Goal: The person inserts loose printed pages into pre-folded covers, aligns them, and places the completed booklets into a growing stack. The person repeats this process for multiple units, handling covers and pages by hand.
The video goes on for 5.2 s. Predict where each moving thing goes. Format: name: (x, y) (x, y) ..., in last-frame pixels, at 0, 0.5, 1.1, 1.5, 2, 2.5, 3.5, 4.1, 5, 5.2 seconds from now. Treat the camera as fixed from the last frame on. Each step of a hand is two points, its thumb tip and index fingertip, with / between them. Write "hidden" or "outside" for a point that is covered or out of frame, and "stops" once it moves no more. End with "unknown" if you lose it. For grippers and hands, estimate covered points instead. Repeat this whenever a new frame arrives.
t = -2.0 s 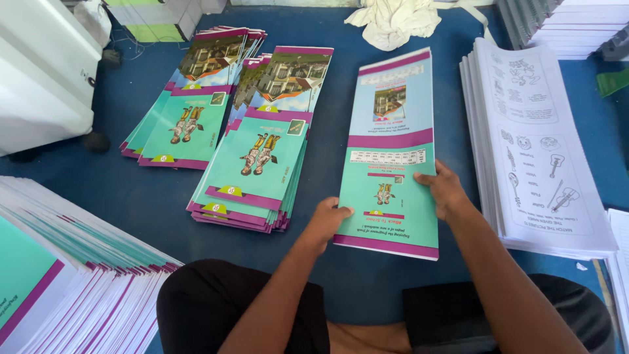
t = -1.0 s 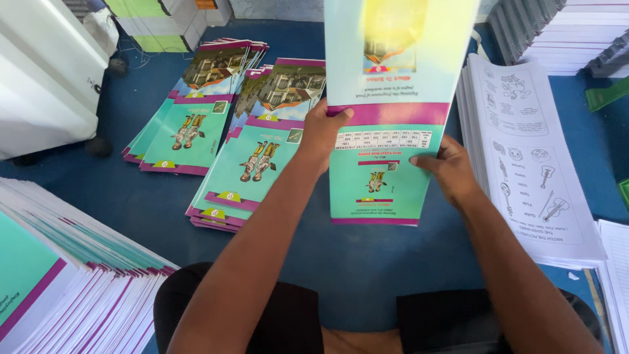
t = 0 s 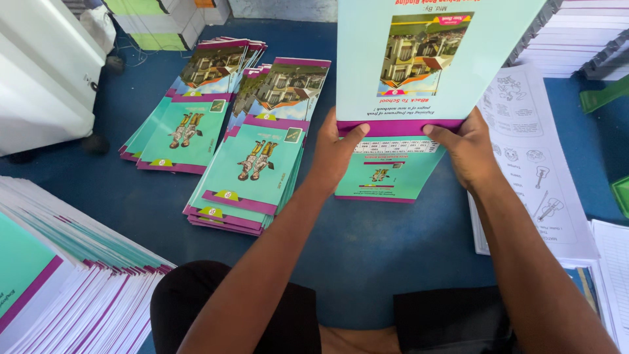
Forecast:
teal and purple booklet with pages inside: (403, 120) (403, 119) (371, 92) (267, 76) (82, 122) outside outside outside outside (23, 260)
left hand: (366, 127)/(360, 109) (369, 128)/(369, 118) (333, 97)/(332, 86) (222, 65)/(218, 53) (5, 117)/outside outside outside outside outside outside
right hand: (426, 130)/(438, 99) (431, 129)/(439, 97) (408, 167)/(406, 140) (357, 178)/(347, 155) (222, 203)/(207, 169) (47, 248)/(37, 232) outside (4, 280)/(11, 260) outside/(18, 243) (32, 248)/(57, 229)

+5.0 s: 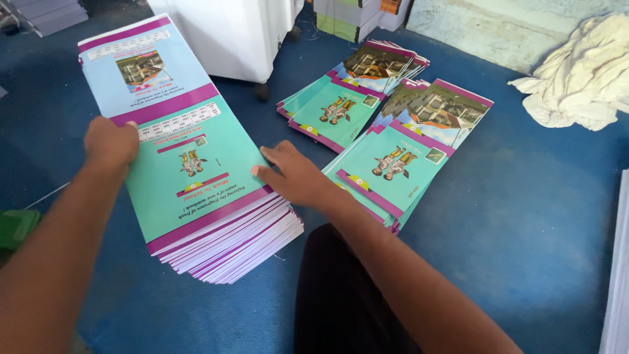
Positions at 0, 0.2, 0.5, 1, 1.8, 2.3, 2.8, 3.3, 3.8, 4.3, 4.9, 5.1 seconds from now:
teal and purple booklet with pages inside: (169, 116) (253, 167) stops
teal and purple folded cover: (418, 143) (418, 143) (418, 143) (418, 143) (418, 143) (418, 143) (423, 143) (450, 141) (531, 153) (516, 204) (523, 211) (525, 213)
left hand: (132, 125)/(115, 128) (168, 107)/(123, 74) (295, 89)/(277, 50) (472, 151)/(466, 124) (453, 218)/(449, 198) (426, 211)/(411, 179) (426, 202)/(420, 183) (456, 186)/(454, 175) (520, 182)/(520, 175) (487, 220)/(492, 224) (463, 251)/(460, 254) (466, 252)/(465, 255)
right hand: (257, 170)/(264, 150) (290, 158)/(290, 152) (361, 159)/(357, 156) (482, 216)/(476, 210) (537, 274)/(539, 263) (540, 273)/(540, 268) (549, 269)/(541, 268) (545, 273)/(539, 270) (546, 273)/(534, 270) (561, 270)/(535, 274) (557, 282)/(551, 278) (561, 282)/(556, 279)

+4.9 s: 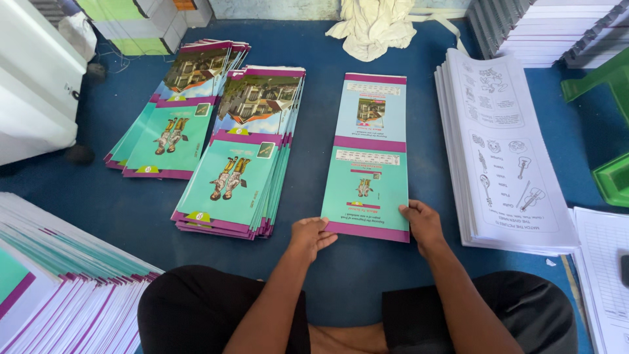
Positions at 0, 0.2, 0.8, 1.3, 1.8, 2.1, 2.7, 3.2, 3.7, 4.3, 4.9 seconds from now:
teal and purple folded cover: (371, 149) (372, 150) (377, 148) (380, 148) (382, 150) (381, 150) (380, 149) (383, 146) (381, 134) (370, 129) (372, 139)
left hand: (326, 219)/(328, 220) (328, 218)/(331, 220) (332, 221)/(331, 219) (342, 227)/(338, 211) (347, 232)/(342, 213) (345, 227)/(343, 212) (347, 236)/(338, 209) (352, 235)/(341, 212) (384, 241)/(365, 207) (398, 230)/(363, 192) (328, 186)/(332, 169)
right hand: (401, 207)/(400, 204) (403, 205)/(404, 203) (410, 205)/(412, 202) (411, 205)/(422, 195) (411, 209)/(427, 199) (413, 211)/(428, 213) (413, 203)/(419, 211) (423, 203)/(420, 197) (406, 200)/(401, 188) (394, 198)/(383, 188) (393, 202)/(387, 191)

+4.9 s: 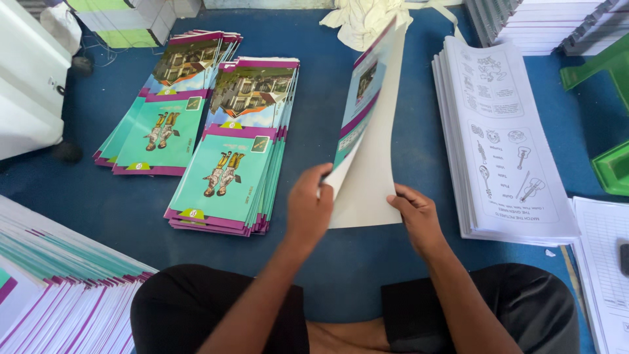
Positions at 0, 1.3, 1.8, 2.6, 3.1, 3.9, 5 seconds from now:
teal and purple folded cover: (369, 133) (344, 143) (342, 142) (344, 140) (344, 142) (344, 142) (337, 141)
bundle of white printed pages: (503, 133) (503, 133) (503, 133) (482, 136) (481, 142) (476, 140) (460, 133)
left hand: (324, 182)/(327, 164) (279, 186)/(266, 163) (283, 187)/(269, 163) (286, 186)/(271, 163) (285, 186)/(273, 163) (286, 186)/(274, 163) (286, 177)/(281, 159)
right hand: (391, 197)/(384, 185) (422, 194)/(437, 177) (462, 179)/(476, 168) (466, 178)/(478, 183) (474, 185)/(527, 194) (475, 187)/(506, 195) (484, 168)/(487, 167)

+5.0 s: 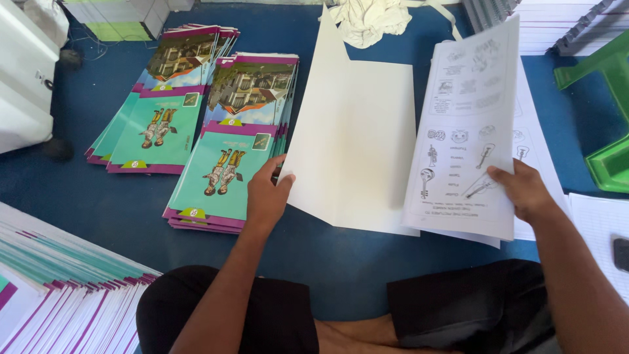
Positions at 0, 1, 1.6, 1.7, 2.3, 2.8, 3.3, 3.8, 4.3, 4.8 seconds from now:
teal and purple folded cover: (344, 141) (334, 155) (331, 158) (338, 134) (376, 126) (369, 136) (363, 143) (362, 149) (365, 146) (368, 115)
bundle of white printed pages: (466, 133) (380, 134) (373, 135) (375, 135) (391, 231) (391, 239) (382, 245) (398, 245) hidden hidden
left hand: (292, 177)/(287, 158) (322, 177)/(322, 162) (328, 179)/(330, 163) (326, 175)/(333, 166) (346, 205)/(347, 190) (333, 193)/(321, 178) (329, 194)/(326, 175) (326, 197)/(328, 180) (330, 194)/(337, 186) (326, 130)/(326, 134)
right hand: (490, 168)/(492, 167) (408, 164)/(406, 158) (398, 164)/(397, 157) (397, 164)/(395, 157) (404, 170)/(402, 161) (400, 173)/(395, 170) (395, 178)/(395, 178) (421, 158)/(398, 170) (392, 176)/(390, 164) (403, 168)/(402, 144)

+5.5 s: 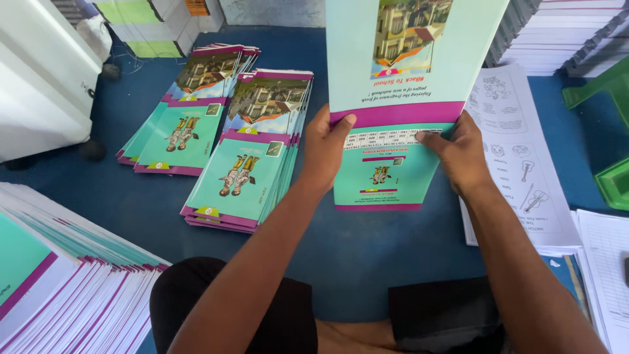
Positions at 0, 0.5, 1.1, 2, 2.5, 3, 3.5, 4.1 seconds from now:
teal and purple folded cover: (395, 113) (395, 123) (391, 124) (120, 90) outside outside outside outside
left hand: (352, 117)/(356, 108) (358, 136)/(354, 123) (354, 133)/(354, 123) (59, 74)/(60, 65) outside outside outside outside
right hand: (420, 135)/(427, 112) (413, 148)/(424, 121) (412, 155)/(419, 124) (259, 184)/(255, 157) (60, 235)/(38, 204) outside outside outside

